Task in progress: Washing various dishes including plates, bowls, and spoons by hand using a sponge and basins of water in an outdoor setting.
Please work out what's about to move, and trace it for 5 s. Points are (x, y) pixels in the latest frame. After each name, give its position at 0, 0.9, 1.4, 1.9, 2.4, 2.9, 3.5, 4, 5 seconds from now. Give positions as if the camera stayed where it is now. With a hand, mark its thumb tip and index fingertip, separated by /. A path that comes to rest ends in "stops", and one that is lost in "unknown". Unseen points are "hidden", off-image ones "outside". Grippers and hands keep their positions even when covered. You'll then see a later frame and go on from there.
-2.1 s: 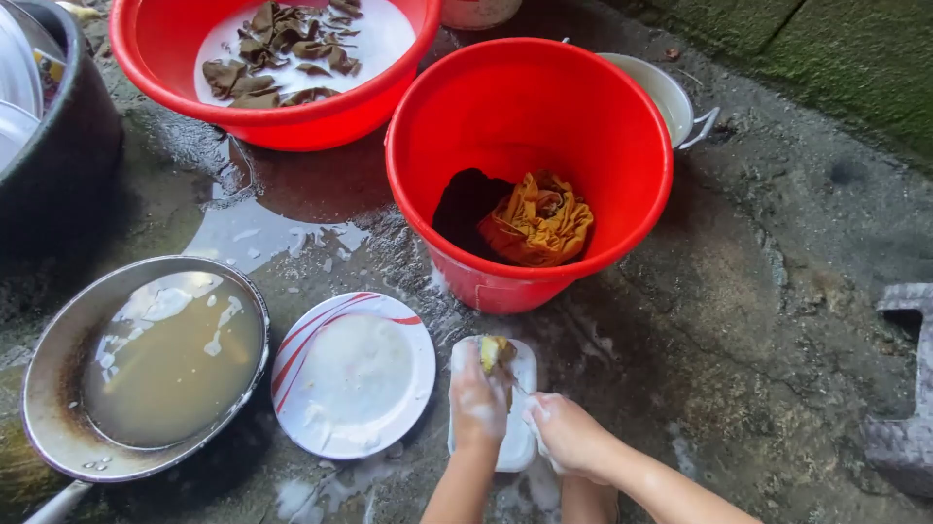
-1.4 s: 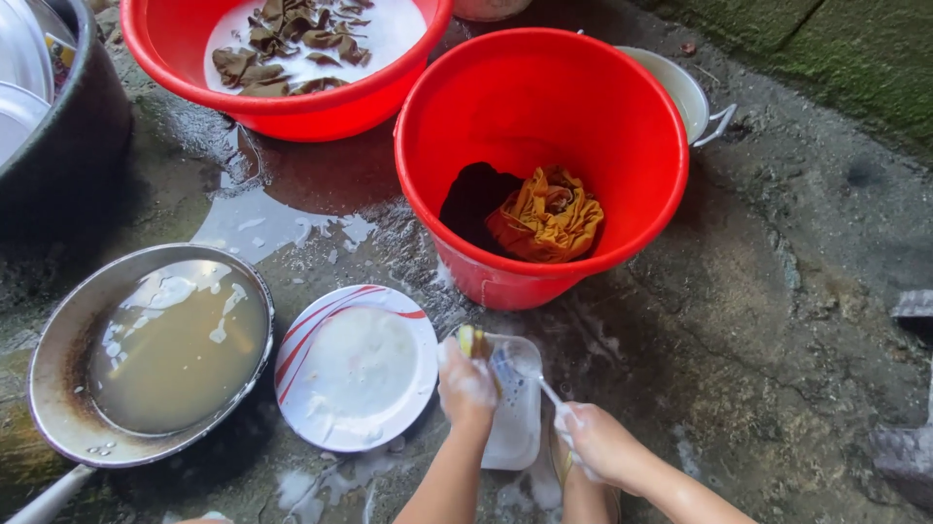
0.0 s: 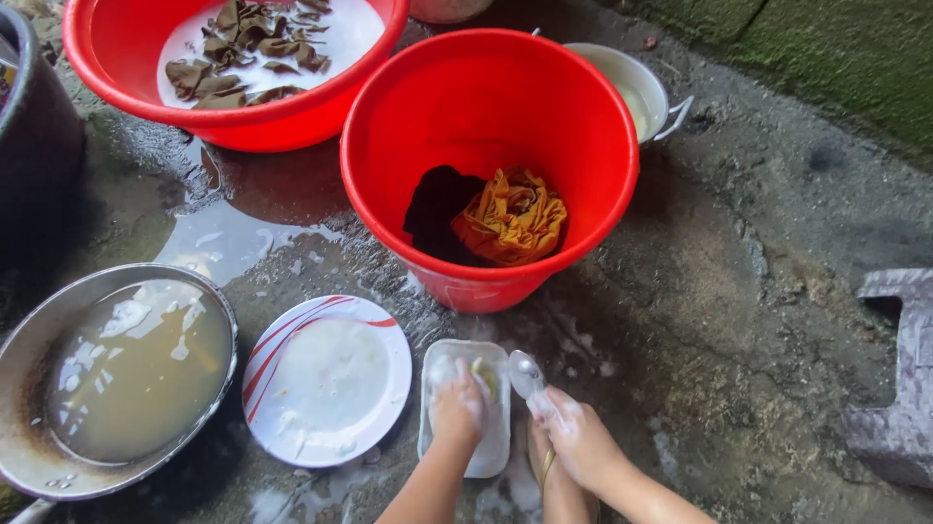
yellow and green sponge: (484, 377) (472, 300) outside outside outside outside (201, 422) (191, 413) (507, 358)
single metal spoon: (535, 390) (464, 422) outside outside outside outside hidden hidden hidden
left hand: (474, 395)/(457, 362) (458, 294)/(444, 277) outside outside outside outside (113, 368)/(75, 363) (212, 364)/(204, 346) (390, 396)/(374, 409)
right hand: (539, 403)/(541, 424) (480, 373)/(467, 376) outside outside outside outside (205, 401)/(257, 371) (203, 389)/(254, 362) (503, 335)/(509, 310)

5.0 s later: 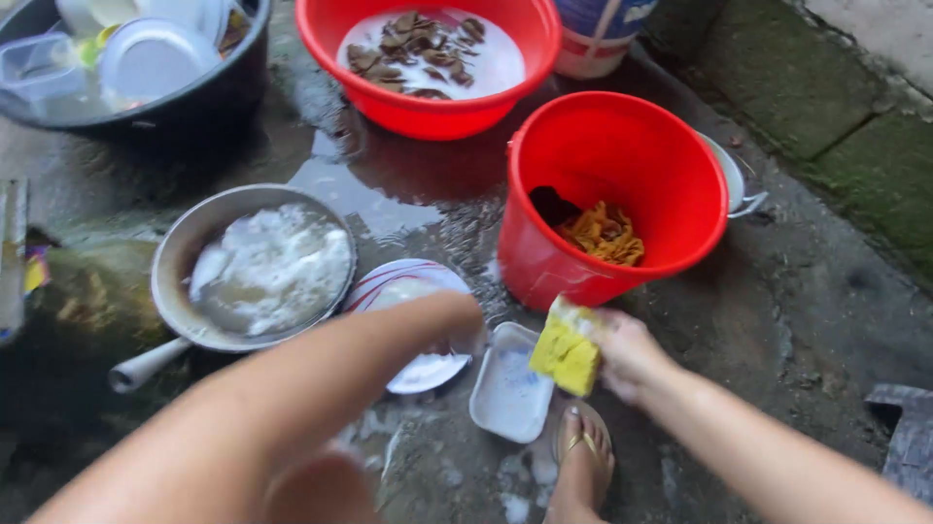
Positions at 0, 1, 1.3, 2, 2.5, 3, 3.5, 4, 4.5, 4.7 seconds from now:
yellow and green sponge: (569, 346) (539, 348) (531, 348) (537, 368) (528, 332) hidden hidden hidden (563, 327) (529, 307)
bunch of metal spoons: hidden (586, 395) (579, 399) (572, 388) (562, 396) (576, 397) (569, 394) (560, 387) (565, 380) (558, 378)
left hand: (461, 351)/(447, 357) (524, 376)/(518, 359) (540, 357)/(537, 344) (531, 331)/(549, 334) (541, 336)/(535, 316) (575, 363)/(578, 353) (576, 335)/(572, 328) (572, 350)/(562, 330) (562, 325)/(557, 320) (539, 300)/(533, 300)
right hand: (573, 327)/(579, 311) (585, 379)/(567, 385) (573, 390)/(566, 401) (562, 379)/(558, 395) (562, 381)/(549, 401) (569, 385)/(559, 405) (565, 368)/(560, 380) (572, 378)/(557, 361) (573, 370)/(559, 368) (572, 375)/(563, 390)

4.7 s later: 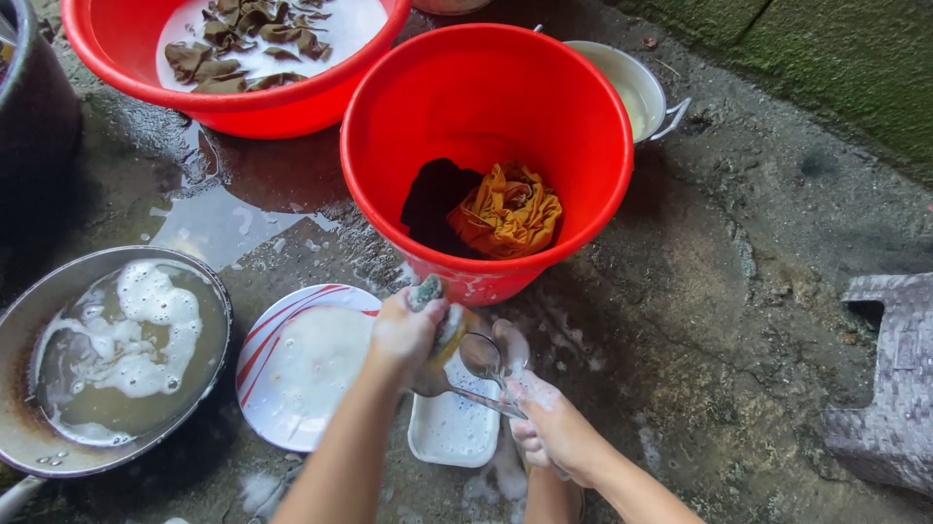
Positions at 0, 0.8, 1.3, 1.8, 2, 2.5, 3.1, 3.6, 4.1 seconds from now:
yellow and green sponge: (439, 316) (434, 332) (447, 335) (450, 354) (454, 349) (506, 359) (404, 350) (440, 350) (434, 372)
bunch of metal spoons: (493, 390) (470, 395) (486, 405) (487, 412) (497, 393) (474, 393) (441, 394) (448, 402) (476, 374)
left hand: (447, 305)/(443, 304) (453, 358)/(442, 343) (463, 359)/(451, 342) (462, 376)/(468, 364) (469, 379)/(461, 357) (478, 347)/(486, 337) (443, 337)/(478, 337) (453, 340)/(463, 350) (444, 303)/(450, 322)
right hand: (507, 383)/(501, 402) (484, 398)/(486, 410) (479, 405)/(487, 401) (483, 399)/(484, 398) (495, 383)/(491, 386) (480, 381)/(485, 406) (479, 388)/(485, 431) (470, 391)/(470, 417) (480, 377)/(482, 400)

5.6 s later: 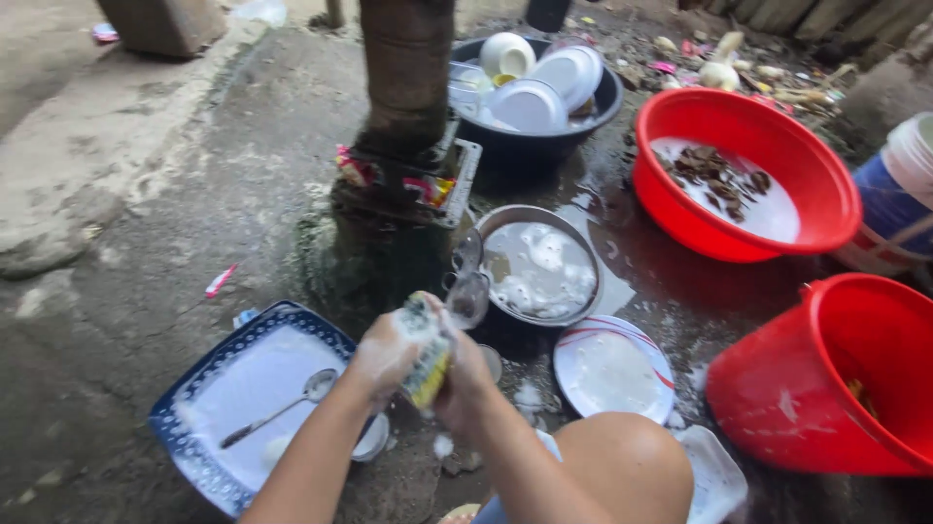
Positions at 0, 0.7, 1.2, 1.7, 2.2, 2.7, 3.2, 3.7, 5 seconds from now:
yellow and green sponge: (424, 354) (388, 409) (317, 409) (272, 400) (364, 320) (571, 360) (589, 383) (607, 318) hidden
bunch of metal spoons: (466, 303) (361, 357) (321, 351) (241, 415) (241, 415) (241, 415) hidden hidden hidden
white plate with red stripes: (614, 374) (614, 374) (614, 374) (614, 374) (614, 374) (614, 374) (634, 372) (640, 319) outside
left hand: (444, 354)/(451, 344) (414, 390)/(419, 363) (347, 392)/(339, 367) (274, 425)/(270, 398) (368, 307)/(376, 279) (580, 354)/(588, 338) (599, 364)/(586, 358) (620, 289)/(604, 286) (637, 481)/(628, 476)
right hand: (433, 310)/(415, 307) (397, 335)/(381, 332) (406, 354)/(405, 337) (380, 362)/(372, 346) (497, 292)/(487, 279) (688, 411)/(681, 409) (649, 417)/(646, 422) (754, 385)/(751, 380) outside

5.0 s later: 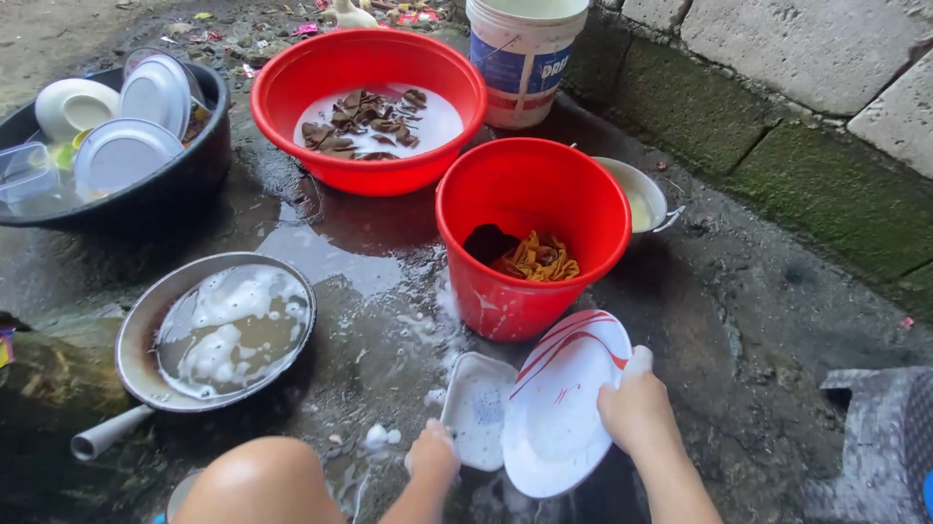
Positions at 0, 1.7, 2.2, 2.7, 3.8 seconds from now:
yellow and green sponge: hidden (164, 414) outside hidden hidden
white plate with red stripes: (566, 403) hidden hidden outside hidden
metal frying pan: (216, 330) (218, 316) (100, 383) hidden hidden
left hand: (442, 441)/(439, 440) (170, 366)/(170, 376) outside unknown

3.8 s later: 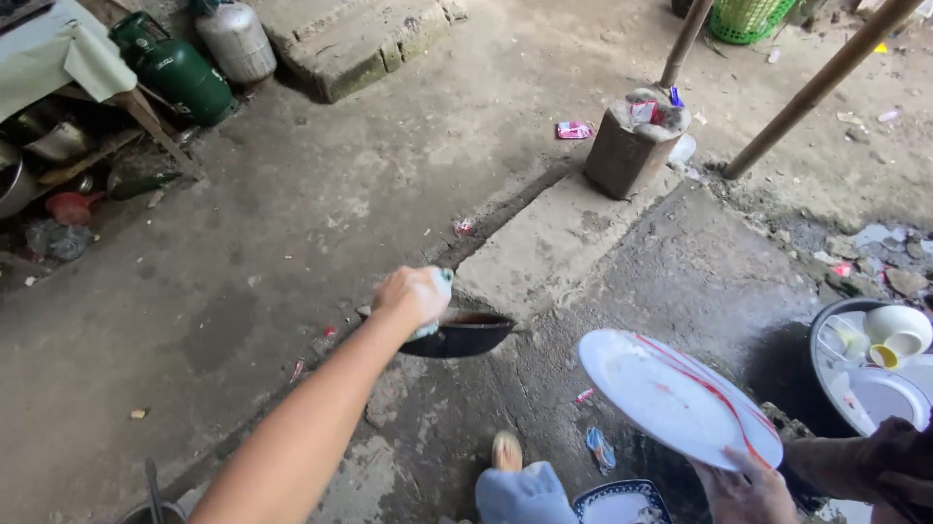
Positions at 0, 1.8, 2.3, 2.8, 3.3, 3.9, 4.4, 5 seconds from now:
yellow and green sponge: (434, 298) (847, 195) (805, 303) (795, 276) (807, 256) (836, 286) (700, 353) (932, 506)
white plate with red stripes: (679, 397) hidden hidden hidden (827, 297) (923, 236) hidden hidden
metal frying pan: (449, 332) (872, 196) (813, 314) (781, 315) (816, 307) (816, 307) hidden hidden
left hand: (430, 282)/(433, 294) (855, 192)/(847, 195) (813, 300)/(805, 311) (785, 271)/(787, 285) (824, 266)/(818, 270) (857, 296)/(854, 302) (721, 368)/(703, 371) outside

